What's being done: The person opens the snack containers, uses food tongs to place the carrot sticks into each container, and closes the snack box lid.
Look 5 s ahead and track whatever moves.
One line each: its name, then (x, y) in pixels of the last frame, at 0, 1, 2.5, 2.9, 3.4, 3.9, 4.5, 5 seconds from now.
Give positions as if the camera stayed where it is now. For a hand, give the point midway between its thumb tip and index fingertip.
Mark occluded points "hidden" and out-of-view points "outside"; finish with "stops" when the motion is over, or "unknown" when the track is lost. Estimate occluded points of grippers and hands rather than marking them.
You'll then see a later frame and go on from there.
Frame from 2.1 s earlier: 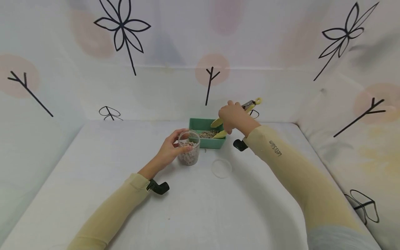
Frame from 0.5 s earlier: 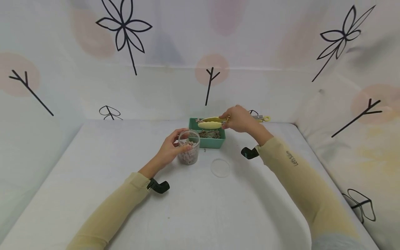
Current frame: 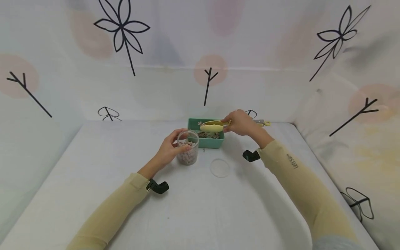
yellow and steel food tongs: (232, 125) (215, 115) (234, 120) (227, 123) (223, 125) (226, 123) (229, 119) (220, 127)
bunch of small thin sticks: (202, 124) (184, 139) hidden hidden hidden hidden hidden hidden
bunch of small thin sticks: hidden hidden hidden hidden hidden (198, 124) (195, 119) (183, 134)
right hand: (228, 127) (210, 128) (228, 125) (224, 130) (220, 127) (224, 125) (226, 121) (216, 131)

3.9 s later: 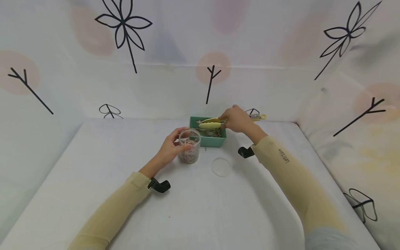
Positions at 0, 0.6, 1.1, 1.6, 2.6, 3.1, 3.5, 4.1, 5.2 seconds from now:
yellow and steel food tongs: (229, 122) (232, 118) (223, 126) (226, 125) (223, 126) (224, 127) (229, 121) (235, 120) (213, 118)
bunch of small thin sticks: (200, 123) (198, 117) (185, 133) hidden hidden hidden hidden hidden hidden
bunch of small thin sticks: hidden hidden hidden hidden hidden hidden (199, 121) (204, 121) (184, 139)
right hand: (226, 124) (229, 120) (218, 130) (222, 129) (219, 129) (217, 132) (226, 123) (233, 122) (210, 127)

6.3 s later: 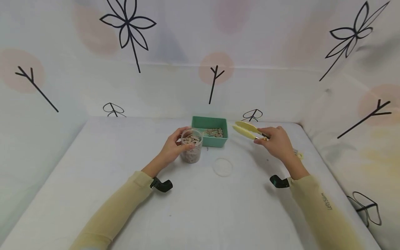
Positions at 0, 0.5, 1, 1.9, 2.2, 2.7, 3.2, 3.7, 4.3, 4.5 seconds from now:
yellow and steel food tongs: (264, 139) (273, 145) (274, 148) (275, 149) stops
clear round plastic lid: (223, 167) (223, 167) (223, 167) (223, 167) (223, 167) (223, 167) (223, 167) (223, 164) (209, 138) (199, 136)
right hand: (262, 135) (274, 141) (274, 142) (274, 145) (279, 142) (257, 142) (227, 165) (226, 163) (209, 139) (200, 136)

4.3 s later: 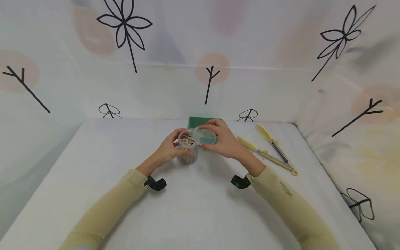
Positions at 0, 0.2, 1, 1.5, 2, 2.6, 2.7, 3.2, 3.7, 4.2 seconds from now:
clear round plastic lid: (206, 137) (195, 135) (190, 137) stops
right hand: (206, 138) (197, 136) (190, 138) (191, 135) (194, 139) (191, 141) (190, 141) (191, 141) (195, 141) (195, 141)

